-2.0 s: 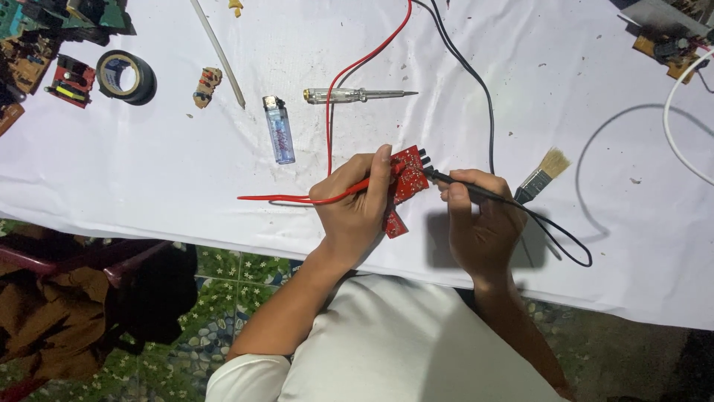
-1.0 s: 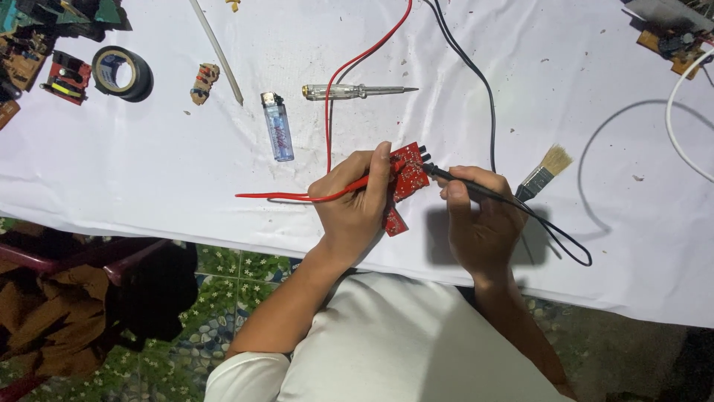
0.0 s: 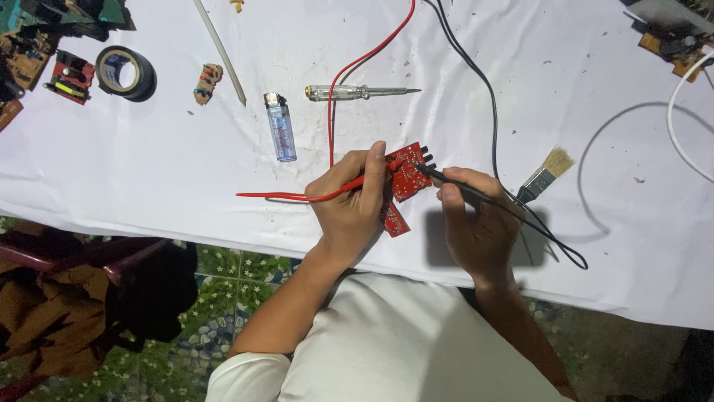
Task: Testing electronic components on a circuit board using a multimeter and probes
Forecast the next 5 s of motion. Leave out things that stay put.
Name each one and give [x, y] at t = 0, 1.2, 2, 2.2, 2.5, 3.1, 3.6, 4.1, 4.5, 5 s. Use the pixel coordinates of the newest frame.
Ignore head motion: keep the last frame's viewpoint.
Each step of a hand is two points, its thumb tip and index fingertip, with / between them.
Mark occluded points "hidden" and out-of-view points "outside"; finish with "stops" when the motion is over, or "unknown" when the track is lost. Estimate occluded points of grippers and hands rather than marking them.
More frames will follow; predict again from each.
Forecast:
red multimeter probe: [359, 182] [360, 182] [359, 186] [353, 187] [349, 198] stops
black multimeter probe: [457, 184] [456, 183] [459, 184] [458, 189] [461, 197] [460, 200] [456, 197] [454, 195] stops
left hand: [378, 150]/[390, 167] [382, 151]/[393, 168] [378, 155]/[390, 172] [373, 154]/[386, 175] [367, 166]/[379, 192] [373, 169]/[387, 189] [372, 170]/[387, 188] [371, 167]/[385, 188] [373, 168]/[387, 189] [367, 168]/[381, 187]
right hand: [457, 185]/[451, 175] [454, 187]/[449, 174] [456, 191]/[449, 176] [455, 192]/[450, 181] [463, 201]/[454, 193] [457, 198]/[452, 193] [453, 199]/[447, 192] [453, 198]/[449, 191] [448, 195]/[445, 188] [442, 196]/[439, 186]

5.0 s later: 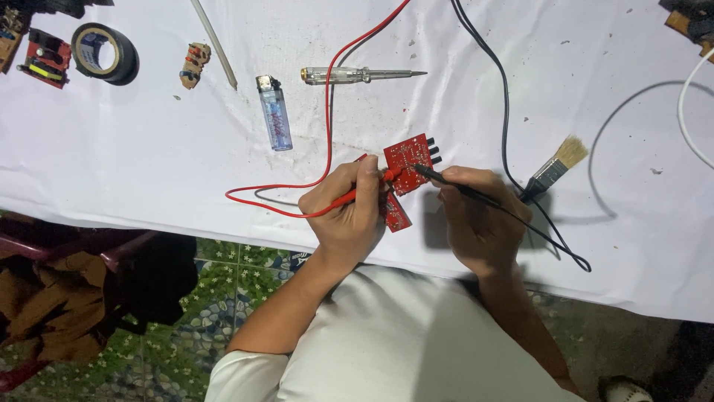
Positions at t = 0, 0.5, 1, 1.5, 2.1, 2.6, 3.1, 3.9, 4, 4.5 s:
left hand: [368, 160]/[383, 181] [371, 158]/[385, 179] [371, 154]/[386, 177] [367, 152]/[382, 173] [364, 151]/[381, 170] [355, 155]/[371, 171] [352, 153]/[370, 169] [358, 151]/[377, 168] [360, 150]/[378, 165] [365, 156]/[381, 173]

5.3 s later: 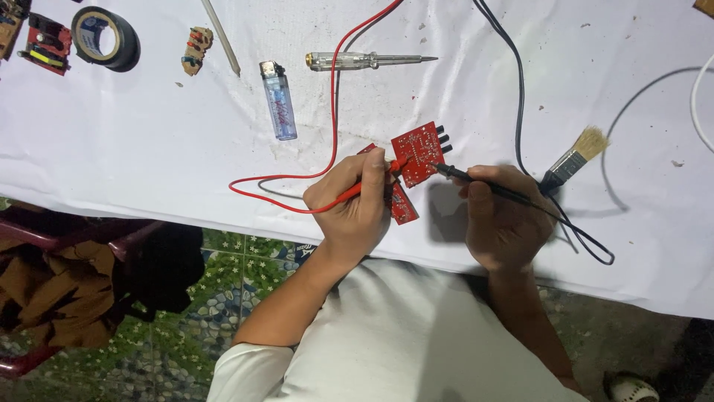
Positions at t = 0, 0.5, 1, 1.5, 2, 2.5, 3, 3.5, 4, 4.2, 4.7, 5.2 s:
black multimeter probe: [481, 182] [475, 188] [472, 186] [472, 185] [467, 183] [464, 182] [465, 178] [459, 171] [459, 172] [461, 172] [473, 173] [490, 181]
left hand: [375, 153]/[390, 170] [376, 154]/[392, 172] [382, 151]/[397, 173] [378, 152]/[394, 170] [375, 146]/[392, 165] [373, 145]/[388, 162] [371, 144]/[389, 161] [372, 139]/[387, 155] [369, 142]/[386, 157] [369, 142]/[386, 157] [364, 144]/[383, 163] [381, 149]/[395, 168]
right hand: [484, 183]/[478, 174] [474, 189]/[469, 179] [471, 185]/[464, 178] [472, 187]/[468, 177] [462, 182]/[461, 172] [463, 180]/[458, 170] [460, 181]/[460, 170] [457, 175]/[456, 158] [459, 176]/[457, 159] [461, 177]/[459, 160] [473, 178]/[469, 162] [493, 181]/[484, 173]

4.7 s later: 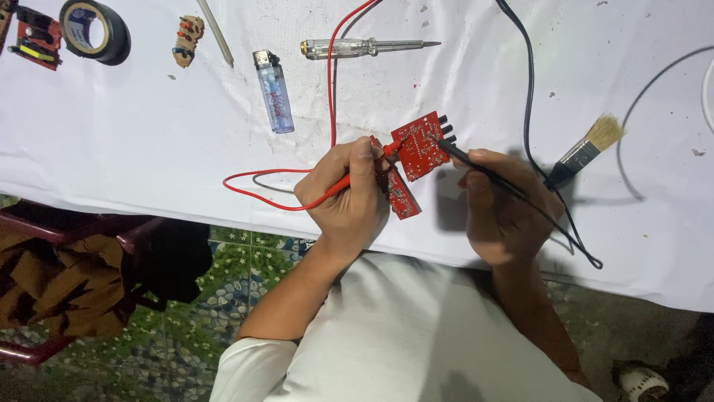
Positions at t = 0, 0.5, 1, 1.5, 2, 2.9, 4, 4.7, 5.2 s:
red multimeter probe: [348, 179] [361, 183] [368, 184] [375, 185] [376, 183] [379, 185] [369, 184] [352, 198] [362, 192]
black multimeter probe: [477, 168] [495, 175] [499, 179] [498, 179] [498, 179] [501, 176] [495, 184] [476, 188] [477, 186]
left hand: [360, 139]/[381, 158] [379, 143]/[394, 164] [390, 149]/[403, 166] [398, 154]/[410, 168] [399, 155]/[411, 165] [408, 159]/[415, 168] [390, 152]/[403, 174] [372, 163]/[387, 183] [381, 158]/[397, 179]
right hand: [477, 173]/[473, 155] [498, 176]/[489, 167] [496, 185]/[489, 171] [498, 179]/[491, 172] [498, 178]/[490, 174] [504, 172]/[497, 168] [491, 177]/[486, 177] [470, 185]/[467, 179] [468, 187]/[468, 179]

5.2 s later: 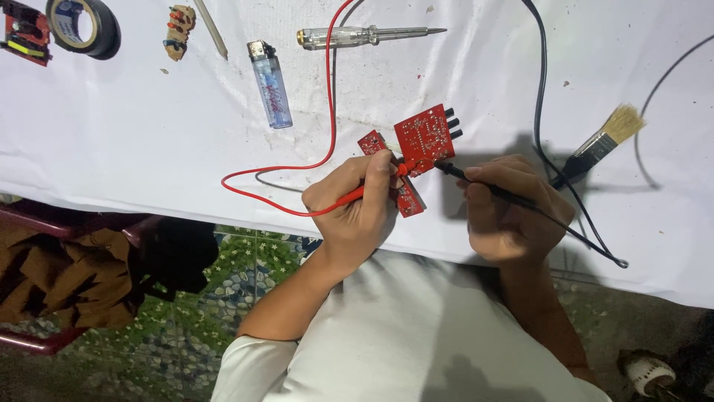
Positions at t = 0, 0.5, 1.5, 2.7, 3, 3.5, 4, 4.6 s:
red multimeter probe: [360, 192] [357, 195] [352, 196] [345, 198] [339, 192] [344, 195] stops
black multimeter probe: [482, 184] [480, 189] [476, 195] [469, 196] [472, 193] [468, 193] [466, 192] [475, 183]
left hand: [380, 156]/[397, 177] [375, 161]/[392, 180] [375, 162]/[389, 182] [369, 161]/[385, 182] [361, 154]/[379, 175] [369, 158]/[382, 181] stops
right hand: [472, 185]/[473, 177] [477, 197]/[473, 181] [479, 208]/[468, 189] [461, 188]/[460, 188] [471, 198]/[464, 187] [458, 182]/[456, 184] [455, 186]/[454, 185] [467, 185]/[469, 175]

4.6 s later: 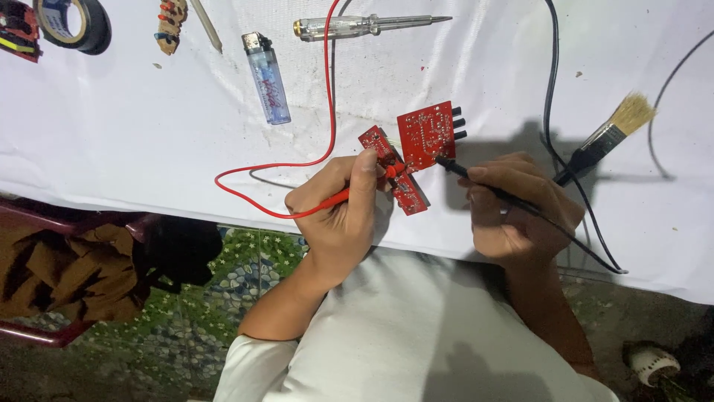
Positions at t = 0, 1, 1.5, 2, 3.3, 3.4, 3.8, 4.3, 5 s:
red multimeter probe: [346, 193] [344, 180] [345, 180] [348, 180] [347, 174] [345, 173] [345, 170] [343, 171] [357, 178]
black multimeter probe: [482, 183] [477, 178] [468, 180] [470, 179] [471, 176] [470, 175] [467, 175] [472, 174] [483, 184]
left hand: [372, 154]/[384, 179] [365, 141]/[384, 163] [367, 141]/[385, 161] [373, 138]/[388, 160] [369, 132]/[387, 158] [366, 132]/[386, 156] [368, 129]/[385, 154] [364, 130]/[384, 154] [384, 136]/[399, 158]
right hand: [474, 185]/[475, 175] [470, 181]/[472, 170] [462, 178]/[463, 169] [461, 183]/[467, 167] [467, 183]/[469, 166] [466, 185]/[466, 168] [461, 178]/[459, 162] [466, 183]/[469, 165] [480, 187]/[477, 175]

